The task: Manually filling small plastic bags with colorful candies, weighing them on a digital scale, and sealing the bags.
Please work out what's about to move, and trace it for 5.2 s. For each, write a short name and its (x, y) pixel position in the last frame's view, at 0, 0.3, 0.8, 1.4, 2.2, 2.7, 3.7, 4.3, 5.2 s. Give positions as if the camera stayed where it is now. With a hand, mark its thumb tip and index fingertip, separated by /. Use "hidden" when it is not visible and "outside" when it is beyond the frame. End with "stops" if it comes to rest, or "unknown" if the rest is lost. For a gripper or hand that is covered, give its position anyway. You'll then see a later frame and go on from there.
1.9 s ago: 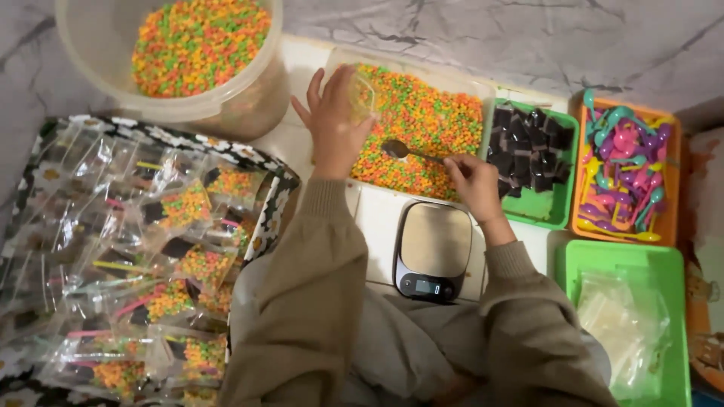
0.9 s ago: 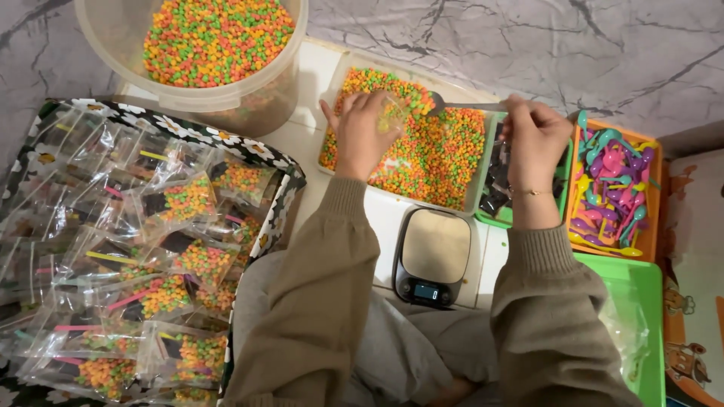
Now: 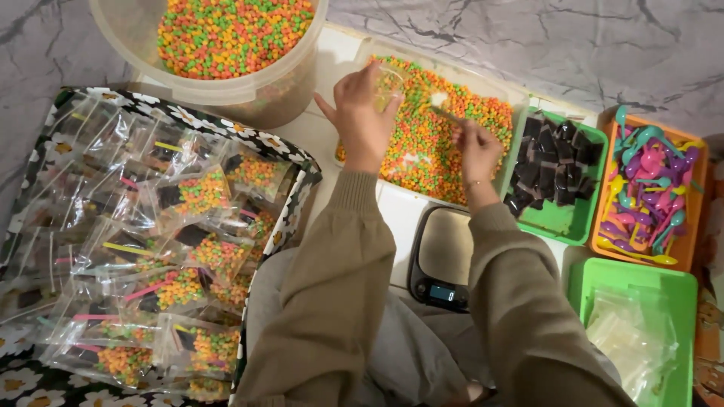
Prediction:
metal spoon: (450, 115) (425, 139) (487, 99) (486, 139) (464, 138) (462, 94) (448, 156) (462, 93) (435, 172)
small clear zip bag with yellow spoon: (386, 88) (382, 85) (413, 106) (420, 110) (401, 99) (408, 107) (395, 96) (408, 109) (428, 106)
left hand: (400, 101)/(381, 65) (396, 102)/(373, 61) (419, 121)/(408, 86) (425, 117)/(417, 103) (415, 114)/(394, 75) (422, 126)/(403, 81) (410, 108)/(391, 76) (420, 127)/(408, 91) (444, 120)/(432, 86)
right hand: (470, 121)/(459, 126) (453, 140)/(450, 142) (545, 98)/(538, 109) (518, 139)/(512, 144) (514, 145)/(506, 148) (507, 93)/(499, 97) (491, 156)/(486, 159) (506, 87)/(498, 95) (478, 165)/(515, 137)

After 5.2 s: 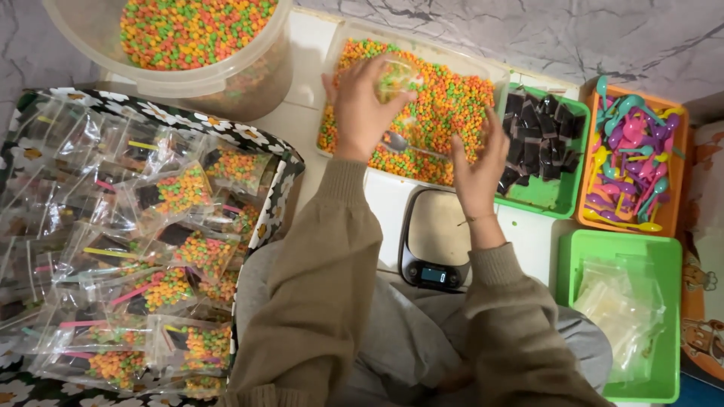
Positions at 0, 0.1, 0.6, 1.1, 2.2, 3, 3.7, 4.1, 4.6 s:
small clear zip bag with yellow spoon: (397, 83) (414, 92) (441, 193) (437, 232) (449, 242) (496, 151) (486, 154) (492, 166) (504, 175)
dark sauce sachet: hidden hidden hidden hidden hidden hidden (550, 165) (544, 166) (516, 175)
left hand: (415, 96)/(398, 61) (432, 113)/(417, 68) (426, 135)/(387, 44) (437, 179)/(411, 89) (465, 238)/(469, 170) (505, 177)/(499, 122) (491, 179)/(495, 121) (495, 189)/(500, 132) (501, 196)/(515, 141)
right hand: (453, 139)/(487, 107) (434, 128)/(463, 87) (486, 208)/(483, 202) (473, 250)/(479, 240) (480, 253)/(484, 250) (537, 156)/(541, 147) (564, 160)/(568, 160) (564, 163)/(567, 161) (518, 177)/(527, 169)

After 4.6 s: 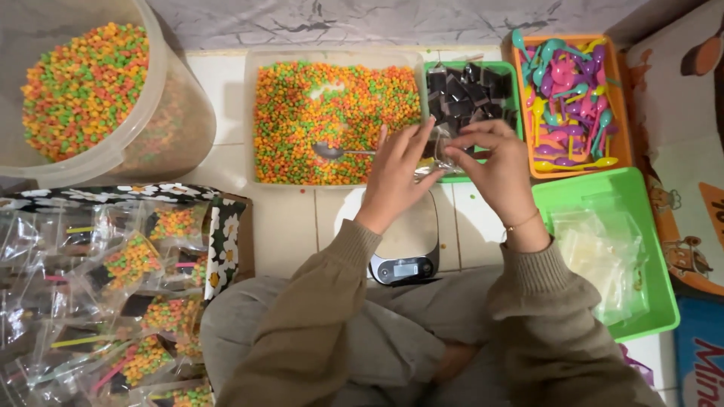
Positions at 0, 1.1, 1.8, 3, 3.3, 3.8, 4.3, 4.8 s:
small clear zip bag with yellow spoon: (436, 153) (443, 176) (442, 178) (439, 201) (441, 206) (426, 192) (431, 204) (429, 199)
dark sauce sachet: (445, 151) hidden hidden (445, 185) (443, 189) (430, 177) (438, 187) (436, 183)
left hand: (442, 173)/(433, 118) (451, 163)/(450, 155) (458, 163)/(459, 157) (456, 169)/(449, 170) (455, 169)/(454, 172) (436, 151)/(443, 157) (448, 167)/(445, 174) (440, 161)/(446, 161)
right hand: (447, 152)/(452, 143) (461, 168)/(467, 160) (463, 166)/(463, 166) (465, 170)/(469, 166) (461, 170)/(464, 165) (458, 175)/(463, 167) (453, 176)/(458, 167) (452, 171)/(456, 168)

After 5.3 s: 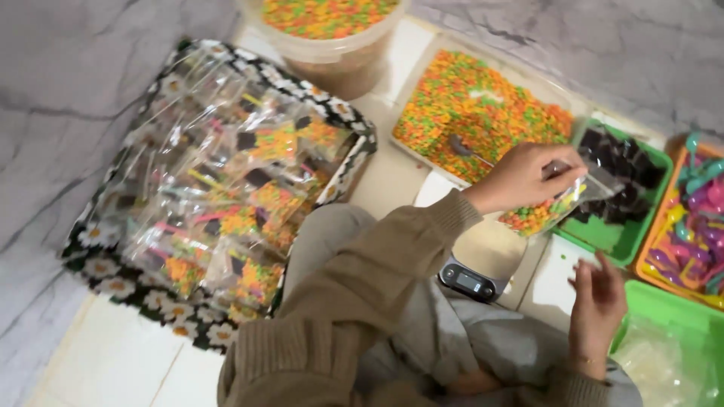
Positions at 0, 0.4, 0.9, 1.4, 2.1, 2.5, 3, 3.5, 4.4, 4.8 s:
small clear zip bag with yellow spoon: (554, 201) (476, 158) (244, 228) (270, 228) hidden hidden hidden hidden hidden hidden
dark sauce sachet: (555, 172) (468, 138) (231, 226) (255, 225) hidden hidden hidden hidden hidden hidden
small clear zip bag: hidden hidden hidden hidden hidden (655, 389) (662, 382) (625, 251) (600, 260) (602, 243)
left hand: (579, 175)/(582, 173) (481, 130)/(483, 113) (218, 213)/(209, 203) (221, 216)/(200, 203) (484, 210)/(487, 196) (483, 209)/(486, 194) (489, 210)/(497, 197) (588, 240)/(596, 230) (581, 245)/(580, 245) (584, 238)/(584, 238)
right hand: (583, 270)/(598, 254) (566, 274)/(574, 263) (558, 267)/(564, 257) (555, 266)/(559, 256) outside (702, 388)/(721, 390) (709, 386)/(704, 389) (644, 268)/(632, 263) (617, 252)/(607, 250) (585, 256)/(615, 246)

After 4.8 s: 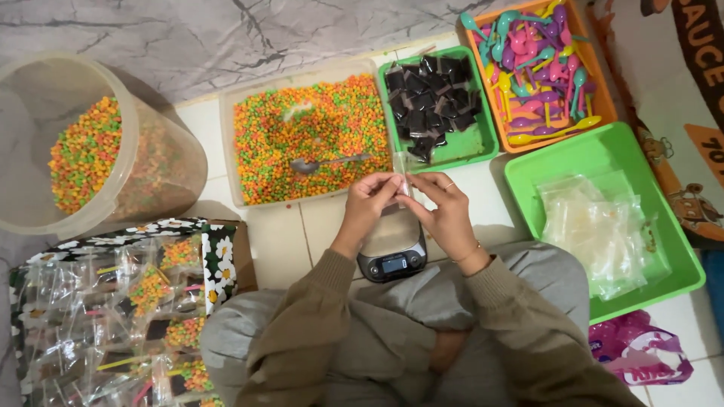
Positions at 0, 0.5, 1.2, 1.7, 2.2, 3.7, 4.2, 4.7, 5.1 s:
small clear zip bag: (400, 179) (395, 183) (383, 179) (384, 176) (391, 173) (501, 127) (496, 136) (452, 156) (336, 177)
purple plastic spoon: hidden hidden hidden hidden hidden hidden (520, 126) (458, 161) (337, 182)
left hand: (397, 179)/(401, 176) (397, 180)/(398, 177) (411, 196)/(404, 200) (406, 194)/(398, 199) (410, 203)/(396, 209) (513, 152)/(499, 100) (505, 162)/(491, 105) (468, 176)/(453, 122) (356, 188)/(342, 155)
right hand: (399, 200)/(406, 176) (395, 206)/(403, 174) (411, 194)/(407, 186) (411, 195)/(412, 182) (421, 196)/(424, 187) (538, 88)/(535, 86) (533, 113)/(563, 91) (462, 150)/(470, 137) (406, 155)/(406, 148)

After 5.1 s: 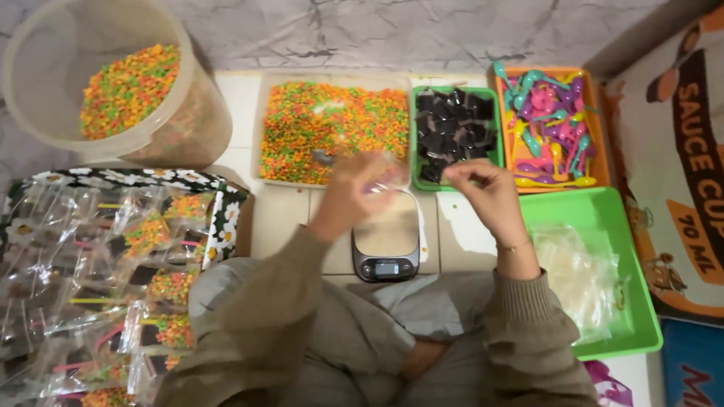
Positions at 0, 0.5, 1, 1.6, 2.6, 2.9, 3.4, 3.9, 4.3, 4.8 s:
metal spoon: (333, 159) (350, 157) (341, 133) (324, 148) (311, 80) (349, 101) (321, 150) (351, 97) (320, 74) (343, 110)
small clear zip bag: (382, 181) (260, 118) (252, 106) (245, 106) (289, 112) (278, 108) (265, 101) (273, 108) (287, 106) (273, 105)
purple plastic spoon: (379, 187) (255, 115) (252, 109) (242, 106) (290, 114) (282, 107) (267, 99) (273, 109) hidden hidden
left hand: (394, 197)/(391, 163) (275, 128)/(235, 86) (275, 116)/(223, 85) (268, 115)/(215, 82) (300, 125)/(280, 96) (285, 115)/(270, 95) (281, 106)/(253, 94) (288, 116)/(257, 90) (302, 120)/(267, 95) (275, 102)/(274, 102)
right hand: (448, 180)/(450, 173) (375, 160)/(378, 153) (355, 115)/(354, 120) (339, 132)/(335, 135) (317, 72)/(313, 70) (363, 93)/(358, 89) (332, 138)/(326, 143) (381, 82)/(376, 91) (339, 53)/(331, 55) (357, 103)/(352, 103)

